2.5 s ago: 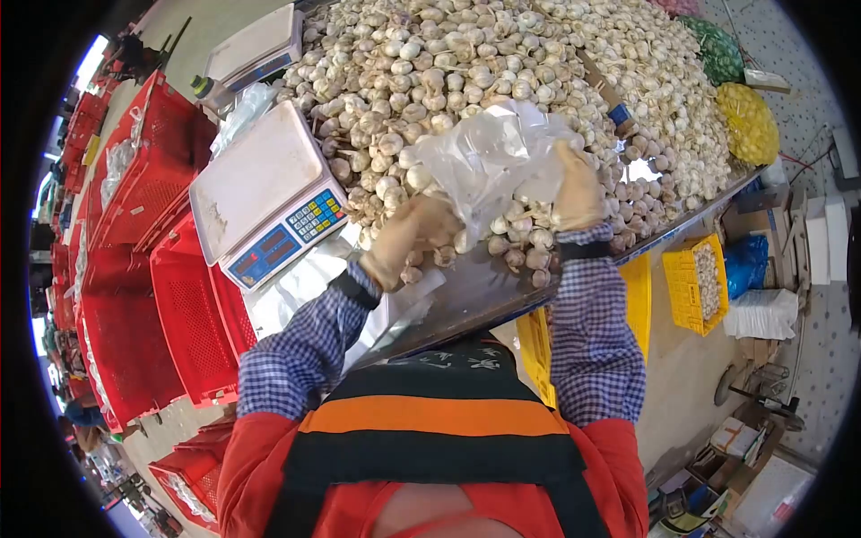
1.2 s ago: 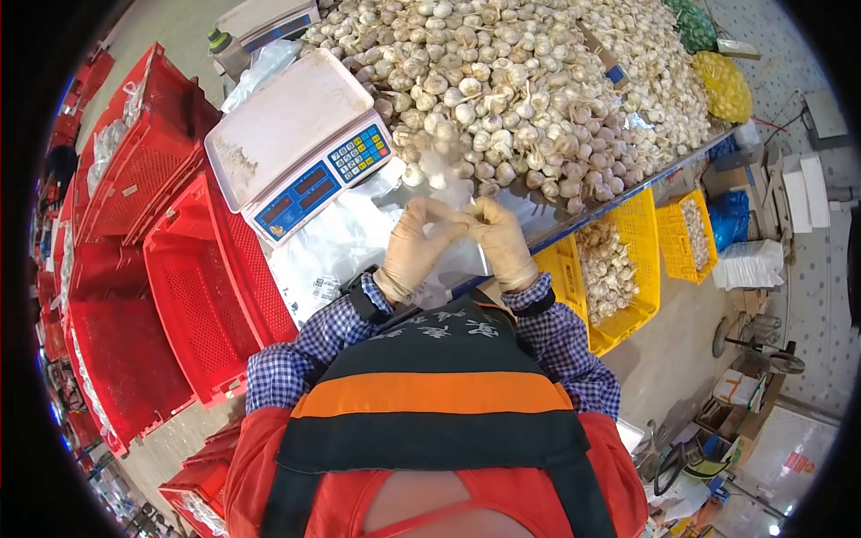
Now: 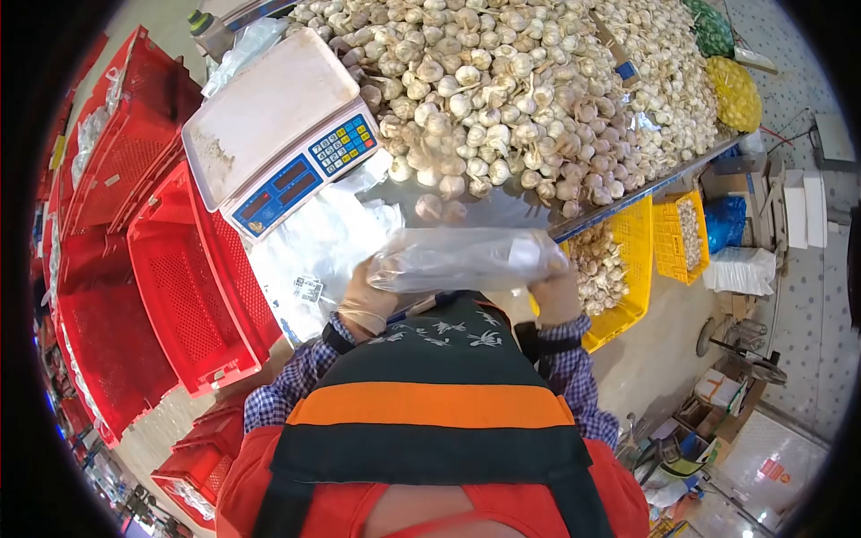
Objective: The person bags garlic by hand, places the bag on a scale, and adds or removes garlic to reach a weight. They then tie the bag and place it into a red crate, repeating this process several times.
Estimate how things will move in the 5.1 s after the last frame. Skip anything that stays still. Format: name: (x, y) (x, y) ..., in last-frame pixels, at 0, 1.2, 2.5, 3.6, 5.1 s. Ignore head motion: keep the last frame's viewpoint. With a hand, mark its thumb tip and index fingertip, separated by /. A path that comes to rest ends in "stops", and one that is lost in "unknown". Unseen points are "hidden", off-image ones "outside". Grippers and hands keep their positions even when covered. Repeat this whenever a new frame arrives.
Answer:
clear plastic garlic bag: (464, 260) (471, 173) (211, 128) stops
left hand: (406, 267)/(400, 251) (430, 135)/(442, 136) (157, 169)/(150, 173) (147, 183)/(160, 176) (181, 58)/(188, 55)
right hand: (528, 263)/(531, 245) (529, 156)/(516, 151) (275, 76)/(268, 51) (271, 66)/(276, 43) (221, 66)/(217, 82)

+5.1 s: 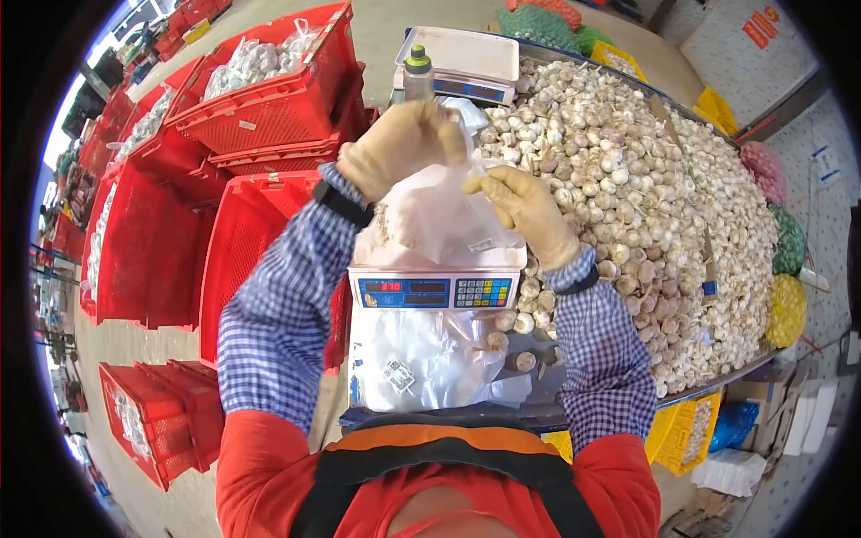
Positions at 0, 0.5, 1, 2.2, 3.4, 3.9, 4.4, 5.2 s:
clear plastic garlic bag: (433, 215) (443, 215) (433, 215) (266, 323) stops
clear plastic garlic bag: hidden hidden hidden (433, 363) (520, 425) (515, 413) (576, 369) (593, 352)
left hand: (442, 127)/(451, 132) (408, 164)/(419, 132) (394, 140)/(407, 125) (426, 370)/(422, 364) (526, 406)/(532, 387) (483, 374)/(488, 350) (562, 349)/(560, 342) (586, 325)/(585, 323)
right hand: (487, 184)/(472, 192) (503, 195)/(492, 166) (470, 257)/(457, 256) (477, 349)/(478, 348) (553, 410)/(550, 410) (565, 436)/(568, 425) (609, 377)/(614, 374) (627, 345)/(613, 347)

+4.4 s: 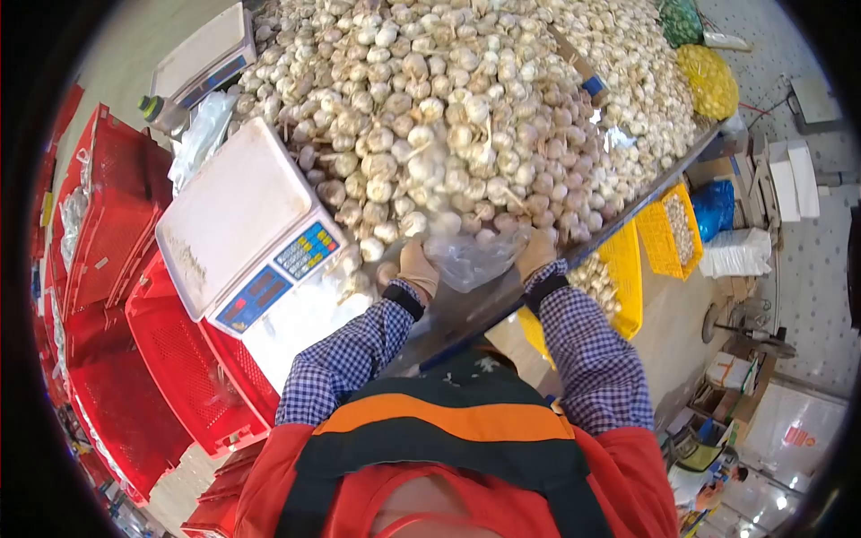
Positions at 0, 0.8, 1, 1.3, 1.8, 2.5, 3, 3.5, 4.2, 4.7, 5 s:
clear plastic garlic bag: (471, 256) (451, 239) (437, 240) (330, 179) (252, 194) (247, 195) (223, 214) (274, 291) (332, 324) (318, 325) (329, 296)
left hand: (438, 246)/(435, 239) (437, 210)/(441, 207) (389, 211)/(401, 215) (207, 215)/(212, 197) (190, 266)/(167, 241) (176, 253)/(162, 246) (76, 272)/(83, 252) (109, 424)/(99, 346) (258, 350)/(262, 344) (221, 343)/(219, 320) (231, 308)/(233, 290)
right hand: (517, 242)/(522, 236) (496, 206)/(480, 217) (502, 217)/(483, 212) (398, 154)/(374, 150) (263, 198)/(261, 184) (278, 231)/(230, 197) (269, 179)/(263, 172) (155, 251)/(167, 238) (317, 359)/(325, 370) (315, 334)/(303, 337) (355, 330)/(359, 336)

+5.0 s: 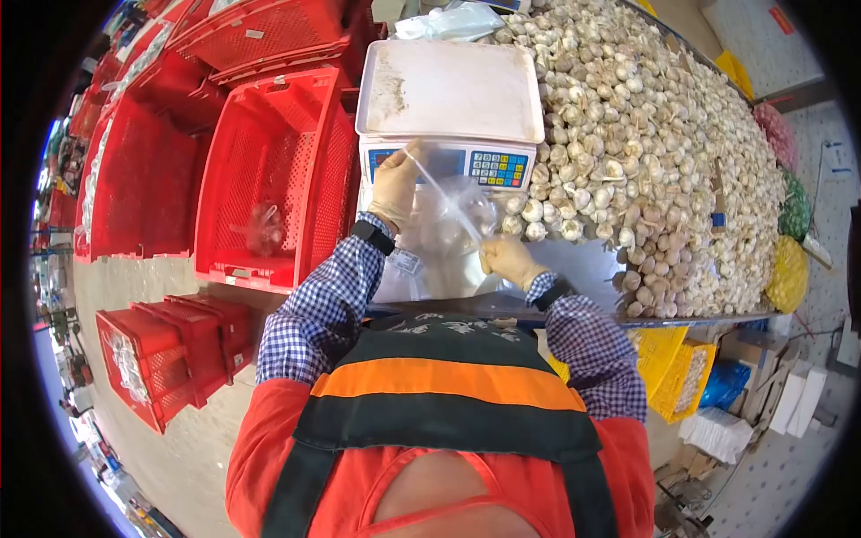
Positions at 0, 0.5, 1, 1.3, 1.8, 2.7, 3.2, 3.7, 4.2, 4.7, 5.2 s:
clear plastic garlic bag: (448, 222) (442, 256) (416, 236) (265, 200) (277, 190) stops
clear plastic garlic bag: hidden hidden hidden hidden (447, 251) (488, 249) (532, 279) (562, 268) (593, 232) (609, 228) (602, 172)
left hand: (418, 151)/(424, 141) (471, 237)/(479, 217) (323, 142)/(347, 154) (230, 135)/(227, 139) (446, 244)/(439, 240) (500, 243)/(497, 234) (522, 243)/(528, 234) (524, 256)/(524, 237) (586, 201)/(589, 188) (624, 191)/(621, 191) (598, 94)/(595, 83)
right hand: (489, 255)/(486, 263) (468, 205)/(456, 181) (503, 223)/(495, 214) (494, 244)/(494, 239) (492, 239)/(494, 240) (526, 232)/(523, 240) (584, 263)/(587, 256) (606, 286)/(608, 278) (631, 233)/(635, 225) (649, 213)/(636, 208) (663, 197)/(656, 179)

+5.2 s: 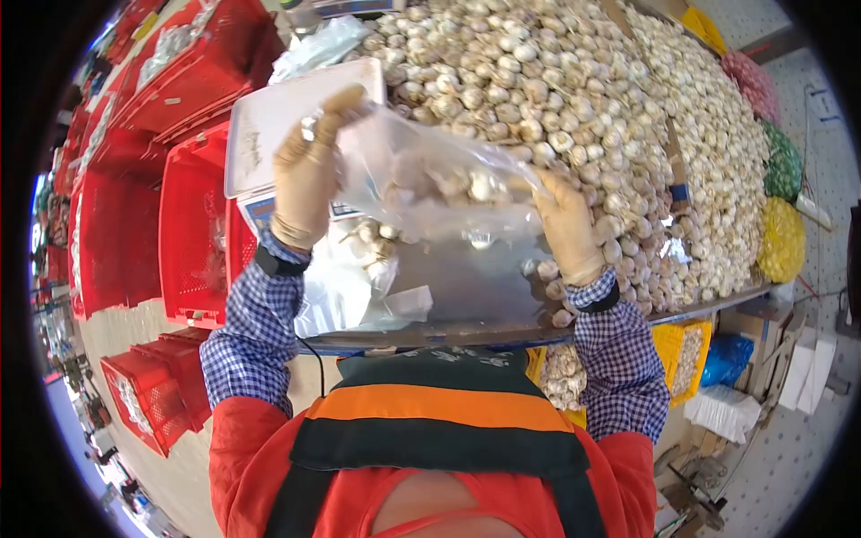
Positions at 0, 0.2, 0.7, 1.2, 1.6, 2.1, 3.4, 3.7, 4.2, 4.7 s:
clear plastic garlic bag: (437, 182) (327, 113) (295, 130) (284, 137) (284, 137) (284, 137) (277, 136) (276, 137) (269, 129) (283, 128)
left hand: (333, 113)/(350, 93) (190, 109)/(204, 82) (191, 150)/(165, 142) (362, 232)/(370, 200) (392, 233)/(437, 233) (212, 177)/(208, 168) (218, 132)/(216, 122) (224, 135)/(216, 123) (227, 124)/(231, 118) (232, 123)/(239, 116)
right hand: (534, 193)/(523, 170) (434, 108)/(419, 84) (346, 123)/(357, 89) (370, 108)/(378, 105) (375, 61)/(367, 44) (265, 146)/(256, 134) (309, 106)/(319, 95) (324, 126)/(335, 115) (312, 101)/(314, 92) (293, 170)/(264, 147)

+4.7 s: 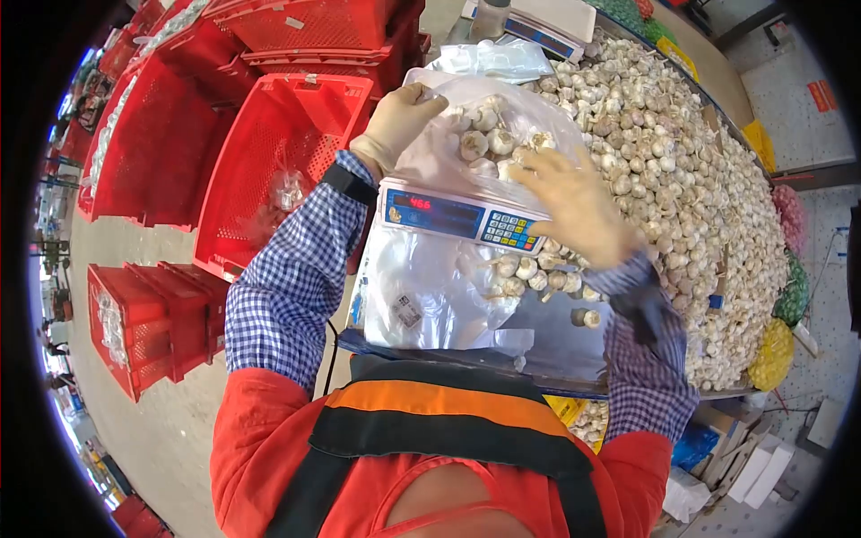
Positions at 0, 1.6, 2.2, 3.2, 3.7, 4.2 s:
clear plastic garlic bag: (484, 137) (487, 162) (496, 174) (275, 207) stops
left hand: (447, 103)/(435, 94) (435, 83)/(437, 77) (494, 104)/(511, 100) (410, 259)/(399, 247) (431, 298)/(430, 294) (435, 302)/(443, 284)
right hand: (536, 207)/(522, 169) (578, 193)/(571, 192) (551, 167)/(533, 161) (492, 295)/(490, 293) (489, 295)/(488, 292) (475, 300)/(470, 299)

